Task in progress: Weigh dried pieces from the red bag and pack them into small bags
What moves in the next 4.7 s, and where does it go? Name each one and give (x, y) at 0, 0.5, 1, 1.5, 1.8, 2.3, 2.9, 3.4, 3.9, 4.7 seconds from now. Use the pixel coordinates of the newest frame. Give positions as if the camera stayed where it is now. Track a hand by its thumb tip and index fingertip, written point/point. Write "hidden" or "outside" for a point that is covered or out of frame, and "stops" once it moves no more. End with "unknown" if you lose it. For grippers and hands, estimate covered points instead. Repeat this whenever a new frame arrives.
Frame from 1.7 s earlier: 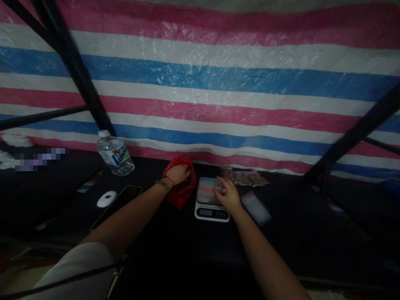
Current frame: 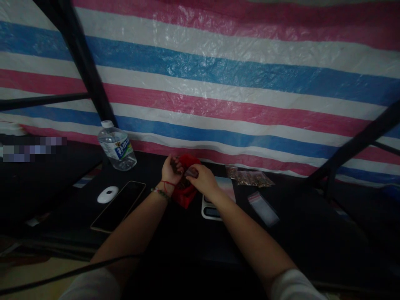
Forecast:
handful of brown dried pieces: (177, 164) (178, 167) (183, 169) (182, 169) (181, 169) (184, 169) (184, 169) (187, 171) (190, 168) (189, 175)
left hand: (173, 155)/(175, 161) (173, 156)/(176, 162) (179, 156)/(183, 162) (178, 157)/(181, 162) (177, 157)/(180, 163) (181, 158)/(183, 163) (177, 156)/(184, 163) (179, 156)/(187, 163) (169, 155)/(178, 159) (182, 159)/(195, 166)

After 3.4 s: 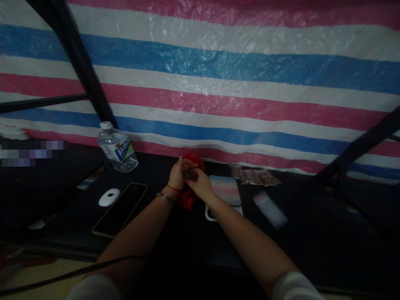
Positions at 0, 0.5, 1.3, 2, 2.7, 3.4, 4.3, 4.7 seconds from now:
small clear plastic cup: (192, 175) (194, 170) (191, 176) (199, 173) (233, 183) (231, 184) (227, 186) (226, 185)
handful of brown dried pieces: (189, 172) (192, 168) (191, 175) (198, 172) (232, 182) (229, 183) (225, 184) (224, 185)
left hand: (180, 156)/(189, 163) (170, 155)/(179, 159) (184, 159)/(197, 166) (182, 157)/(191, 168) (194, 181)/(196, 180) (190, 180)/(193, 180) (190, 178)/(192, 180) (210, 178)/(214, 180)
right hand: (186, 181)/(188, 173) (188, 175)/(192, 167) (187, 181)/(186, 171) (194, 176)/(195, 167) (230, 186)/(230, 176) (229, 187)/(229, 176) (226, 190)/(226, 178) (225, 190)/(225, 179)

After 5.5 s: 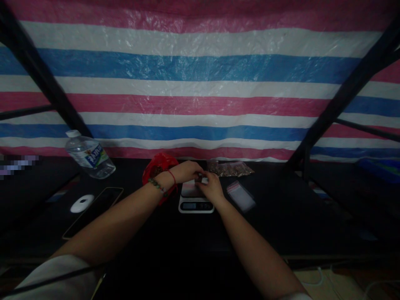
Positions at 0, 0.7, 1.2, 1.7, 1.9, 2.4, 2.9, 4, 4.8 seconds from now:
left hand: (198, 176)/(204, 177) (200, 171)/(205, 173) (196, 169)/(196, 166) (200, 167)/(202, 165) (197, 170)/(198, 171) (191, 169)/(195, 167) (169, 194)/(174, 193) (178, 184)/(180, 185) (183, 170)/(190, 169)

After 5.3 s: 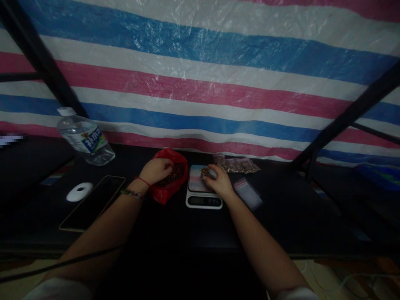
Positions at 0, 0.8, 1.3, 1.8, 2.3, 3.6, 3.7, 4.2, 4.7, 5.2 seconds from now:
small clear zip bag: (248, 193) (241, 191) (215, 174) (187, 157) (186, 171) (188, 176) (189, 175) (189, 176) (185, 179) (183, 176)
left hand: (171, 167)/(173, 168) (175, 172)/(179, 171) (183, 175)/(189, 167) (179, 162)/(181, 164) (190, 176)/(188, 177) (187, 178)/(186, 182) (186, 178)/(185, 182) (189, 180)/(189, 177) (187, 189)/(193, 169) (189, 185)/(191, 169)
right hand: (205, 177)/(207, 167) (239, 197)/(241, 199) (219, 174)/(210, 174) (193, 167)/(190, 162) (187, 178)/(183, 173) (192, 176)/(188, 173) (195, 174)/(191, 169) (190, 179)/(185, 178) (183, 185)/(182, 174) (204, 171)/(207, 159)

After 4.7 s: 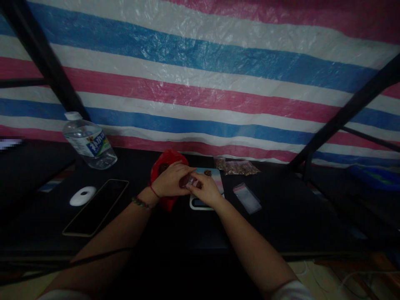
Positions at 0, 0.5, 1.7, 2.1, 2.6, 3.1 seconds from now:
small clear plastic cup: (208, 174) (207, 176) (201, 175) (200, 178) (185, 179) (172, 179)
small clear zip bag: (190, 181) (188, 178) (189, 175) (158, 159) (149, 178) (156, 182)
left hand: (191, 191)/(197, 171) (194, 187)/(195, 171) (197, 181)/(194, 171) (169, 163)/(165, 151) (156, 183)/(155, 175) (165, 187)/(163, 177)
right hand: (188, 188)/(186, 176) (208, 173)/(209, 162) (199, 181)/(199, 168) (198, 184)/(196, 169) (182, 173)/(174, 172) (179, 182)/(171, 181)

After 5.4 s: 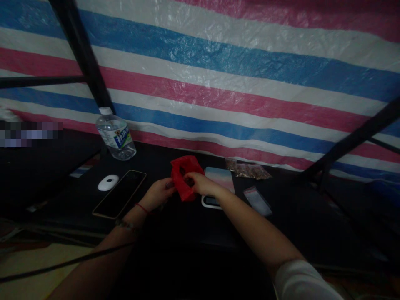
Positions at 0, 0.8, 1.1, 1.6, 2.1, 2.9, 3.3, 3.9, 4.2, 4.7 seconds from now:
small clear plastic cup: (189, 180) (193, 175) (198, 175) (197, 177) (196, 171) (225, 175) (222, 177) hidden hidden hidden
small clear zip bag: (170, 187) (167, 186) (166, 186) hidden hidden (207, 159) (210, 174) (217, 180) (217, 175) (219, 175)
right hand: (189, 191)/(181, 183) (191, 183)/(187, 172) (197, 182)/(193, 170) (197, 182)/(192, 173) (193, 177)/(192, 165) (223, 178)/(223, 169) (226, 175)/(226, 169) (222, 185)/(216, 177) (225, 181)/(221, 174) (226, 181)/(222, 171)

